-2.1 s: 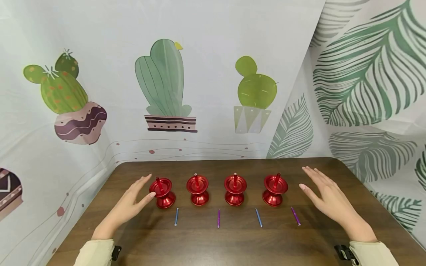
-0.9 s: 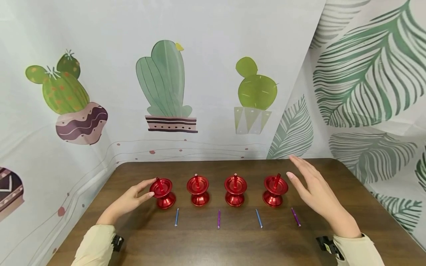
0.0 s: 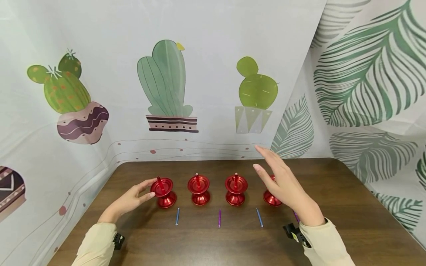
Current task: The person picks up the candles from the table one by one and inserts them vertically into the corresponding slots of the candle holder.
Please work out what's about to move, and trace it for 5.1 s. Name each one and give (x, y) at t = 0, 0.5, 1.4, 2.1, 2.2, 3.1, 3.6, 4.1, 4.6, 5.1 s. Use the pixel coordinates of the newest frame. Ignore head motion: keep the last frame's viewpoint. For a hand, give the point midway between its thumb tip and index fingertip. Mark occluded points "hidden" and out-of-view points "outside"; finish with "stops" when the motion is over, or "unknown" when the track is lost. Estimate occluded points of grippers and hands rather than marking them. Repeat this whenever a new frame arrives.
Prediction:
thin blue candle: (178, 216) (178, 216) (178, 216) hidden hidden hidden hidden (170, 215) (173, 208) (171, 200)
right hand: (255, 159) (223, 160) (168, 183) (171, 199) (171, 201) (175, 216) (178, 213) (179, 213) (179, 212) (176, 203)

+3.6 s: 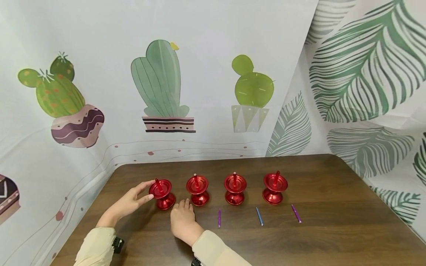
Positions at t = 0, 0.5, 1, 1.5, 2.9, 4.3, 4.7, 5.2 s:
thin blue candle: hidden (169, 216) (171, 209) (169, 202) (158, 172) (154, 174) stops
right hand: (177, 214) (178, 214) (178, 213) (175, 204) (157, 174) (154, 177) stops

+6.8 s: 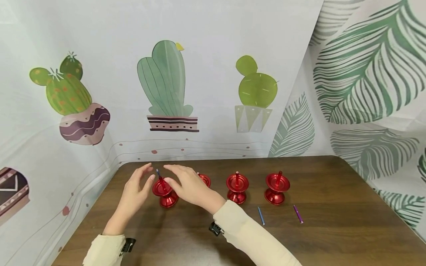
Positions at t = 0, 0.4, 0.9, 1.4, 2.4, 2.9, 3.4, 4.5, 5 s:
thin purple candle: (219, 216) (219, 216) (219, 216) (219, 216) (219, 216) (219, 216) (219, 216) (210, 216) (211, 217)
left hand: (153, 171) (163, 170) (179, 173) (190, 177) (197, 184) stops
right hand: (164, 174) (176, 169) (196, 168) (208, 179) (213, 197) (214, 203) (217, 212) (221, 218) (222, 219)

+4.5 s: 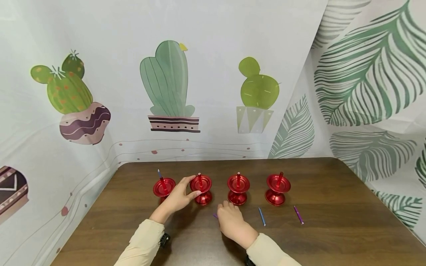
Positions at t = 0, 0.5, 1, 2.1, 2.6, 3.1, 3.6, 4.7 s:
thin purple candle: (216, 216) (217, 217) (212, 201) (203, 174) (200, 166) stops
right hand: (223, 218) (223, 219) (217, 206) (205, 179) (201, 170) stops

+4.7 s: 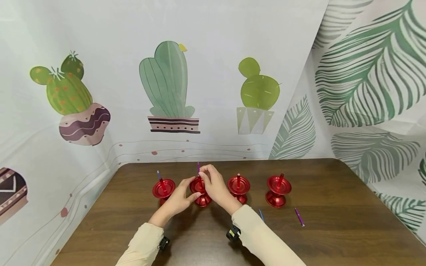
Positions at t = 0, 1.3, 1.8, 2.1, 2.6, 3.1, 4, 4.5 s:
left hand: (198, 187) (200, 185) (214, 184) (222, 182) (231, 182) (235, 182) (237, 185) (237, 186)
right hand: (200, 173) (209, 177) (222, 175) (234, 174) (248, 178) (255, 188) (255, 199) (256, 204)

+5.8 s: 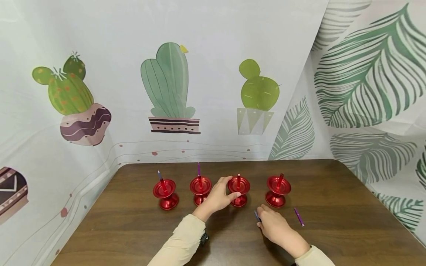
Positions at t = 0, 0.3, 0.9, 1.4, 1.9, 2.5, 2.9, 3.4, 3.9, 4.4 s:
thin blue candle: (258, 217) (254, 222) (253, 208) (253, 188) (246, 168) (240, 167) (239, 167) (238, 168) stops
right hand: (260, 223) (261, 225) (260, 213) (258, 196) (248, 175) (240, 170) stops

